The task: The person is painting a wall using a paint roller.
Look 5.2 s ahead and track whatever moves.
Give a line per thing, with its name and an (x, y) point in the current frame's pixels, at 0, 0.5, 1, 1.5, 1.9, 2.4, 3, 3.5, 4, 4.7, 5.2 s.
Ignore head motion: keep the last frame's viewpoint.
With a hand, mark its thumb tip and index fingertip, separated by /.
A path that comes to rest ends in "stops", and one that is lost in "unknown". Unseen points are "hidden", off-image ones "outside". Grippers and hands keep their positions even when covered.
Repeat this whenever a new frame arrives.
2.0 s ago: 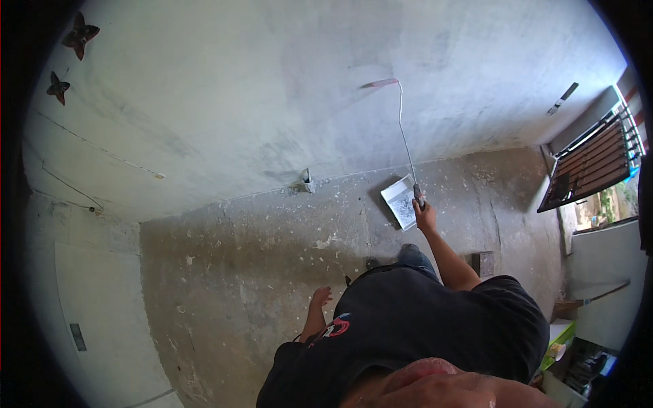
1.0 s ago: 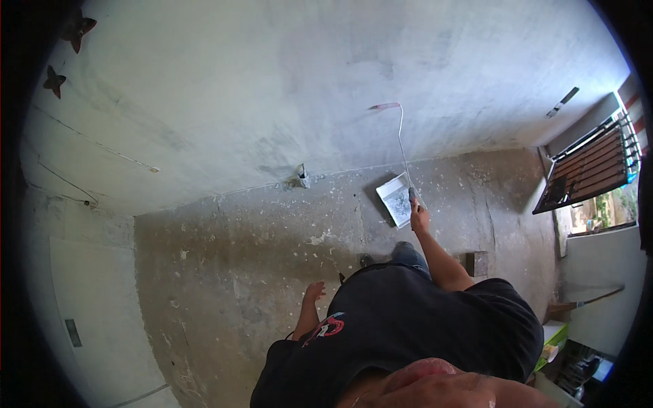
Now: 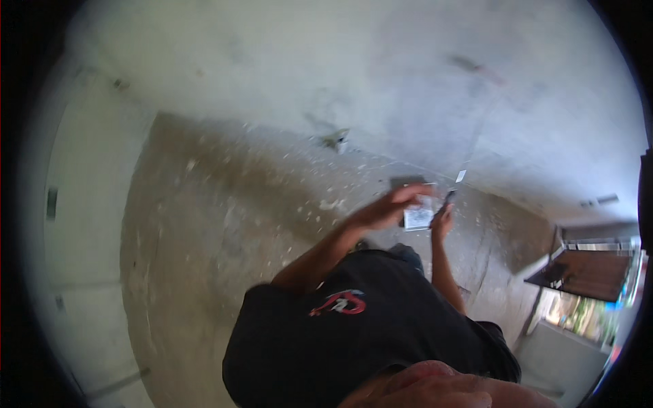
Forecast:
long-handled pink paint roller: (472, 146) (469, 89) (478, 57) (458, 112) (433, 70) (454, 45) (439, 55) (389, 100) (382, 60) (403, 56) (399, 40)
left hand: (411, 206)/(431, 201) (524, 251)/(589, 340) (522, 247)/(589, 338) (379, 200)/(379, 193) (313, 228)/(317, 232) (366, 215)/(345, 141) (384, 201)/(378, 157) (399, 169)/(392, 164) (383, 132)/(385, 126) (394, 157)/(380, 139) (395, 116)/(384, 109)
right hand: (444, 207)/(440, 207) (442, 153)/(432, 161) (463, 119)/(452, 132) (435, 173)/(434, 175) (432, 138)/(427, 146) (434, 113)/(432, 126) (439, 112)/(437, 116) (394, 191)/(393, 179) (442, 255)/(436, 264) (447, 253)/(441, 262) (459, 228)/(454, 235)

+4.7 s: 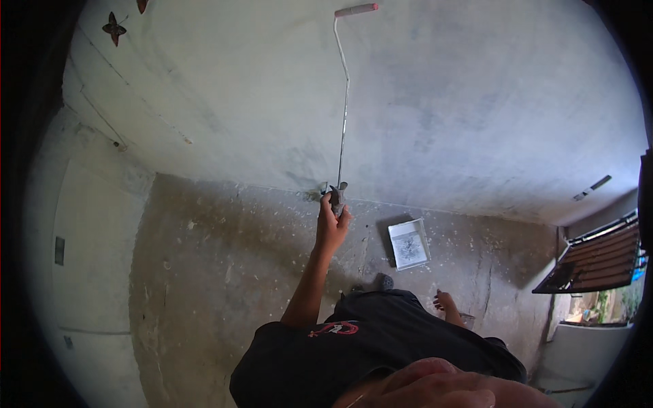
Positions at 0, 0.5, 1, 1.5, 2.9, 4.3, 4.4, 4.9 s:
long-handled pink paint roller: (346, 112) (340, 98) (348, 147) (345, 110) (367, 188) (333, 104) (331, 98) (344, 171)
left hand: (348, 209)/(335, 194) (346, 171)/(336, 165) (353, 207)/(341, 201) (343, 176)/(333, 172) (365, 235)/(356, 235) (329, 169)/(319, 164) (333, 161)/(322, 156) (343, 229)/(332, 224)
right hand: (438, 288)/(433, 297) (446, 263)/(442, 270) (448, 283)/(444, 291) (446, 266)/(444, 274) (446, 279)/(444, 286) (444, 269)/(443, 276) (444, 261)/(442, 268) (443, 296)/(440, 303)

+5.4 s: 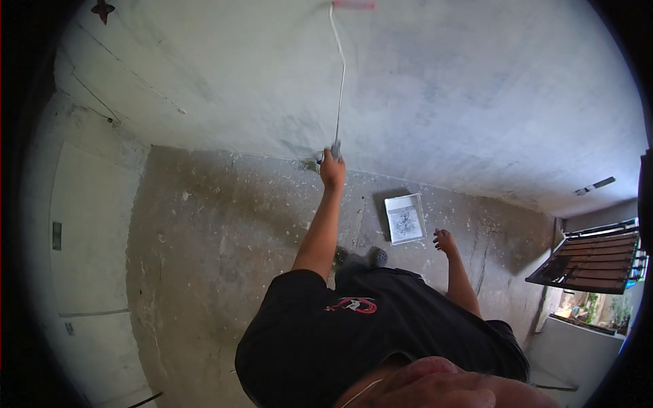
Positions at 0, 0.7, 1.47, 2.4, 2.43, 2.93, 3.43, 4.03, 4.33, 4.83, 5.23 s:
long-handled pink paint roller: (342, 87) (351, 49) (321, 91) (332, 69) (329, 58) (342, 129) (346, 56) (347, 151) (360, 81) (352, 157) (328, 101)
left hand: (342, 158)/(331, 152) (353, 116)/(342, 112) (333, 159)/(325, 159) (326, 139)/(317, 140) (329, 122)/(321, 125) (338, 188)/(330, 187) (348, 117)/(338, 121) (342, 203)/(333, 205) (358, 151)/(349, 153) (347, 208)/(337, 208) (337, 165)/(330, 166)
right hand: (437, 230)/(435, 236) (443, 249)/(440, 256) (447, 255)/(444, 261) (438, 252)/(436, 259) (438, 249)/(436, 256) (433, 258)/(431, 265) (435, 239)/(433, 246) (441, 276)/(438, 284) (441, 246)/(439, 252) (441, 273)/(439, 280) (445, 247)/(442, 254)

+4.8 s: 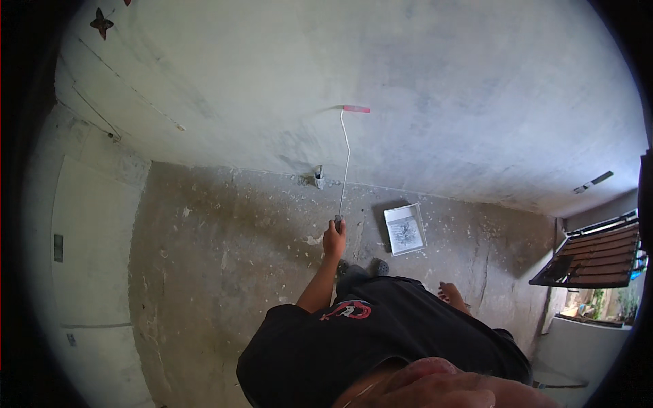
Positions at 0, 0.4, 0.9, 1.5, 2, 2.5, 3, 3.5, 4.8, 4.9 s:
long-handled pink paint roller: (346, 171) (319, 117) (338, 164) (337, 138) (343, 161) (330, 72) (343, 123) (370, 195) (402, 249) (401, 249)
left hand: (343, 221)/(333, 222) (331, 179)/(324, 180) (339, 214)/(331, 216) (341, 198)/(335, 202) (341, 215)/(333, 219) (338, 139)/(331, 143) (349, 185)/(340, 185) (374, 226)/(371, 238) (345, 311)/(333, 309) (353, 310)/(341, 307)
right hand: (440, 280)/(438, 287) (443, 255)/(440, 262) (438, 268)/(437, 275) (439, 251)/(437, 257) (439, 266)/(438, 274) (433, 256)/(431, 263) (432, 270)/(429, 277) (397, 244)/(397, 253) (403, 275)/(408, 276) (402, 272)/(406, 270)

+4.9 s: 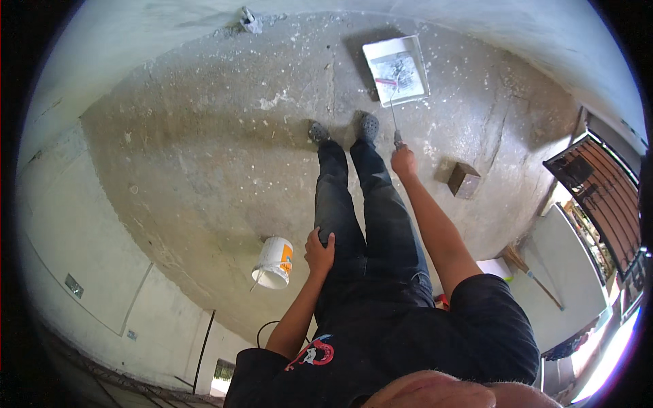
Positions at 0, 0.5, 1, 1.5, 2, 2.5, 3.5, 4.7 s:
long-handled pink paint roller: (394, 114) (372, 106) (387, 89) (387, 87) (373, 126) (377, 108) (384, 105) hidden
white paint tray: (396, 70) (376, 74) stops
right hand: (398, 151)/(404, 146) (378, 147)/(386, 140) (385, 123)/(392, 122) (386, 123)/(392, 119) (368, 169)/(379, 160) (369, 151)/(381, 142) (372, 157)/(374, 150) (143, 197)/(162, 173)

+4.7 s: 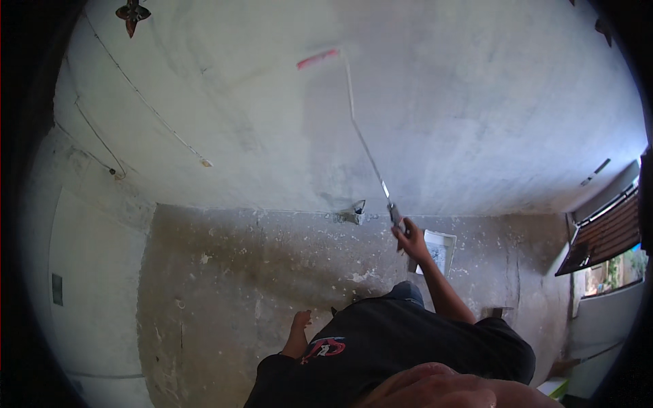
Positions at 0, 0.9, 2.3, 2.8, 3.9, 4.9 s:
long-handled pink paint roller: (364, 145) (417, 77) (402, 159) (397, 182) (399, 199) (410, 201)
right hand: (396, 229)/(399, 229) (416, 150)/(412, 159) (392, 225)/(394, 227) (391, 245)/(395, 248) (393, 250)/(395, 257) (409, 250)/(410, 261)

